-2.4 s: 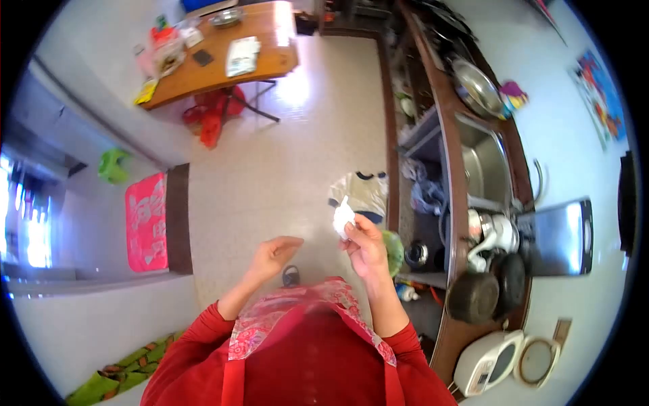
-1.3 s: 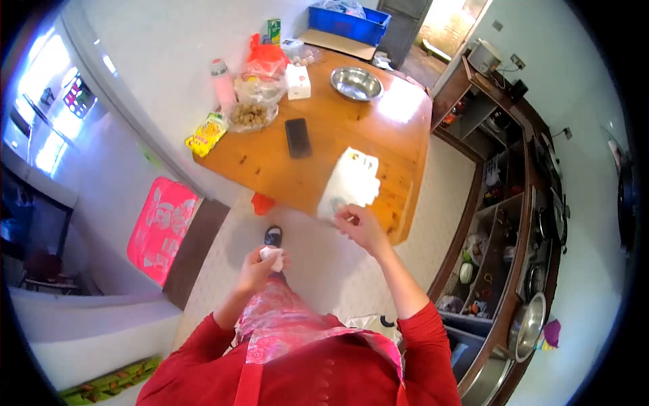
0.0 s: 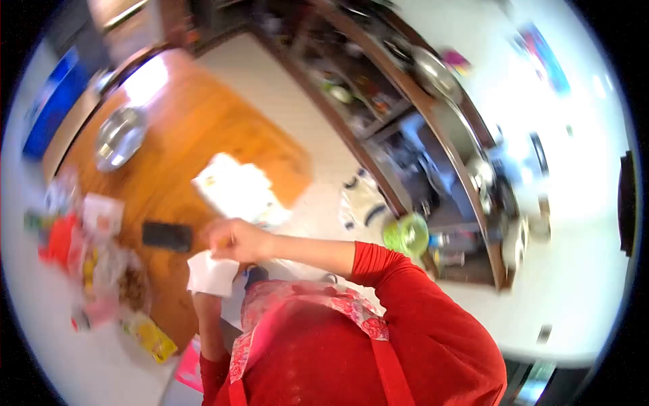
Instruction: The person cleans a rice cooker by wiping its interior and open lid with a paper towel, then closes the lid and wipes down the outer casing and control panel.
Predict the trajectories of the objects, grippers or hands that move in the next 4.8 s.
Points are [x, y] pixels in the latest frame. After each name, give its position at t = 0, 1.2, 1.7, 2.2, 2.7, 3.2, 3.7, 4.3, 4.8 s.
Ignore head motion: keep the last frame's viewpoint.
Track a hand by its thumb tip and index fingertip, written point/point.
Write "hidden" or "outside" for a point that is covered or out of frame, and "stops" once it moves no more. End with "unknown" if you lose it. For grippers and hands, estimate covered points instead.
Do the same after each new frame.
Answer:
crumpled white paper towel: hidden [504, 251] [535, 220] hidden hidden hidden hidden hidden [532, 216]
white paper towel sheet: [212, 274] [506, 264] [534, 255] [528, 226] [529, 229] [529, 231] [529, 227] [528, 226] [534, 218]
left hand: [213, 272]/[212, 262] [505, 254]/[504, 254] [537, 225]/[536, 221] [537, 217]/[536, 213] stops
right hand: [215, 258]/[218, 253] [505, 273]/[507, 269] [534, 257]/[534, 256] [526, 232]/[529, 227] [528, 234]/[530, 231] [527, 235]/[528, 233] [527, 232]/[528, 230] [527, 229]/[527, 228] [534, 218]/[533, 218]

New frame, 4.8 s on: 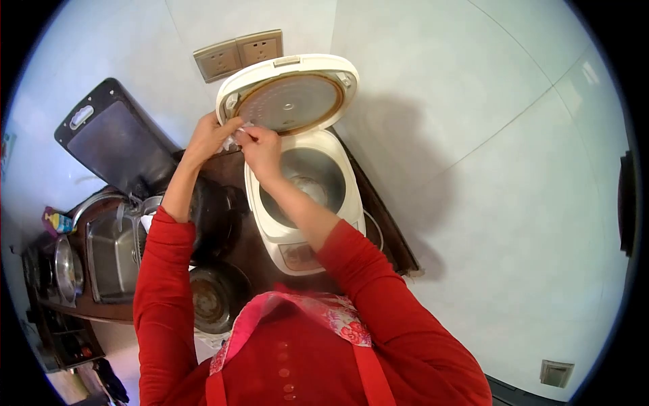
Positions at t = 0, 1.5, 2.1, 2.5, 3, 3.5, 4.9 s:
white paper towel sheet: [244, 130] [298, 126] [297, 121] [294, 91] [279, 85] [330, 85] hidden
left hand: [239, 120]/[237, 120] [238, 117]/[229, 110] stops
right hand: [239, 134]/[241, 134] [298, 134]/[298, 131] [299, 120]/[303, 124] [296, 91]/[303, 96] [274, 82]/[276, 89] [335, 87]/[339, 91] [304, 91]/[302, 86]

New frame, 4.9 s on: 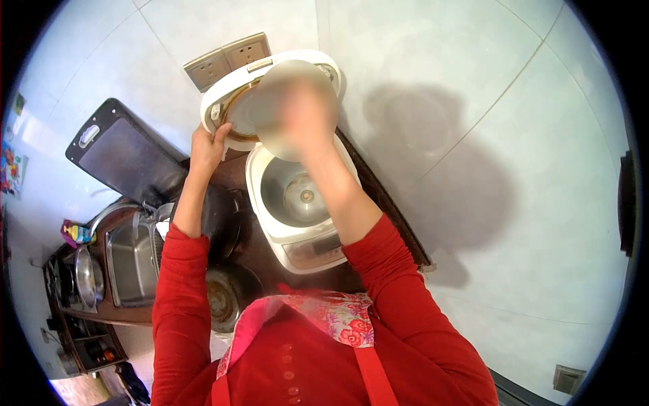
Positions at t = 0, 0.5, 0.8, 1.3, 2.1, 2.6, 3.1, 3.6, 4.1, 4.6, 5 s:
crumpled white paper towel: hidden hidden [224, 153] [223, 153] [223, 152] [223, 153] [224, 153] [223, 153] [223, 154] [204, 163] [134, 330]
white paper towel sheet: hidden [311, 106] [294, 107] hidden hidden [264, 112] [313, 107] [257, 136] [263, 134] [263, 110] [219, 303]
left hand: [228, 125]/[221, 122] [229, 123]/[221, 120] [228, 123]/[221, 120] [229, 123]/[221, 121] [227, 125]/[221, 121] [227, 125]/[221, 125] [227, 125]/[221, 120] [228, 124]/[222, 118] [228, 127]/[223, 120] [211, 137]/[200, 126] [117, 308]/[116, 295]
right hand: [287, 90]/[284, 86] [309, 95]/[310, 88] [290, 108]/[295, 102] [263, 85]/[273, 91] [300, 103]/[299, 101] [270, 118]/[271, 115] [316, 110]/[319, 111] [255, 139]/[263, 141] [258, 138]/[266, 140] [260, 110]/[266, 109] [221, 306]/[211, 293]

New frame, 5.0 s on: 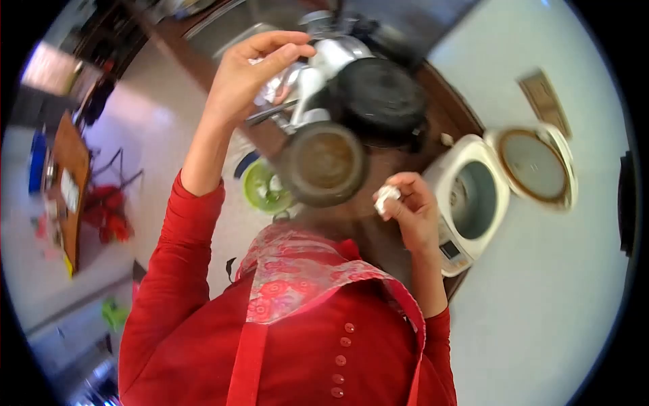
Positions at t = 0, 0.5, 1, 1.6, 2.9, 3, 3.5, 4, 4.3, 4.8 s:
crumpled white paper towel: [260, 86] [177, 184] [242, 174] [486, 225] [506, 190] [515, 197] [582, 181] [518, 143] [510, 192] [573, 182]
white paper towel sheet: [386, 199] [236, 178] hidden hidden hidden hidden hidden hidden hidden hidden
left hand: [294, 46]/[307, 38] [155, 166]/[182, 161] [217, 146]/[261, 151] [501, 196]/[516, 162] [556, 177]/[572, 161] [559, 179]/[578, 162] [464, 265]/[465, 267] [462, 262]/[461, 262] [458, 263]/[459, 262] [536, 136]/[551, 118]
right hand: [384, 203]/[389, 182] [248, 205]/[246, 191] [251, 188]/[249, 166] [481, 231]/[490, 226] [503, 192]/[505, 196] [512, 196]/[511, 199] [581, 189]/[575, 180] [506, 161]/[513, 154] [509, 204]/[517, 206] [568, 197]/[580, 186]

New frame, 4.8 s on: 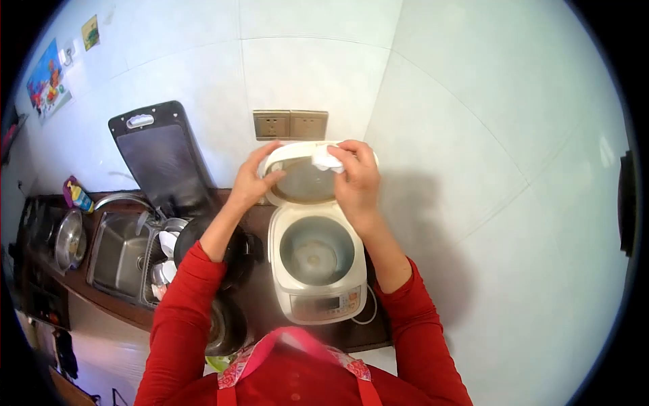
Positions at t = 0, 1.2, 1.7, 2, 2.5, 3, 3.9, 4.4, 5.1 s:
crumpled white paper towel: [326, 158] [309, 147] [301, 147] [274, 156] [292, 151] [306, 149] [348, 146] [365, 148] [365, 149]
left hand: [280, 171]/[276, 142] [288, 172]/[286, 153] [288, 175]/[287, 155] [283, 176]/[284, 155] [287, 177]/[286, 153] [283, 176]/[284, 154] stops
right hand: [341, 170]/[332, 152] [317, 163]/[314, 158] [309, 164]/[304, 158] [290, 172]/[284, 162] [306, 171]/[298, 159] [314, 168]/[309, 157] [356, 159]/[349, 149] [368, 165]/[363, 152] [369, 166]/[364, 149]

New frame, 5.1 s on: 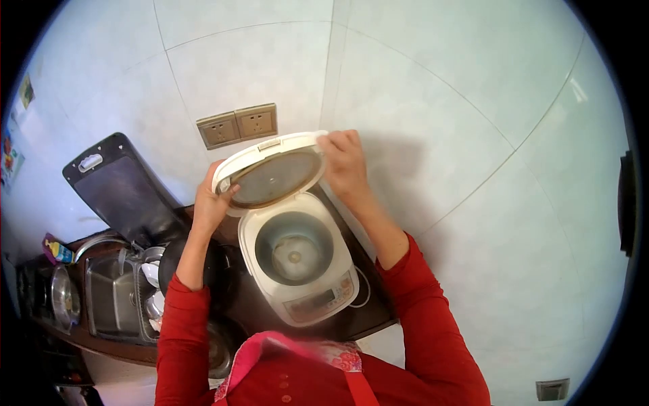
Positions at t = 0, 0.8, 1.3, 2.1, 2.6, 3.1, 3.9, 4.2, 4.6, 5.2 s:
crumpled white paper towel: [320, 137] [329, 194] [285, 223] hidden hidden [237, 156] [252, 151] [238, 144] [221, 166] [258, 152]
left hand: [238, 186]/[232, 162] [250, 231]/[234, 199] [291, 237]/[286, 228] [236, 201]/[232, 190] [240, 199]/[236, 191] [244, 206]/[228, 179] [244, 178]/[236, 157] stops
right hand: [329, 154]/[320, 138] [337, 198]/[329, 180] [295, 244]/[287, 231] [210, 204]/[213, 203] [204, 209]/[209, 203] [243, 156]/[237, 151] [261, 168]/[257, 161] [241, 168]/[240, 158] [233, 188]/[229, 180] [262, 174]/[261, 169]

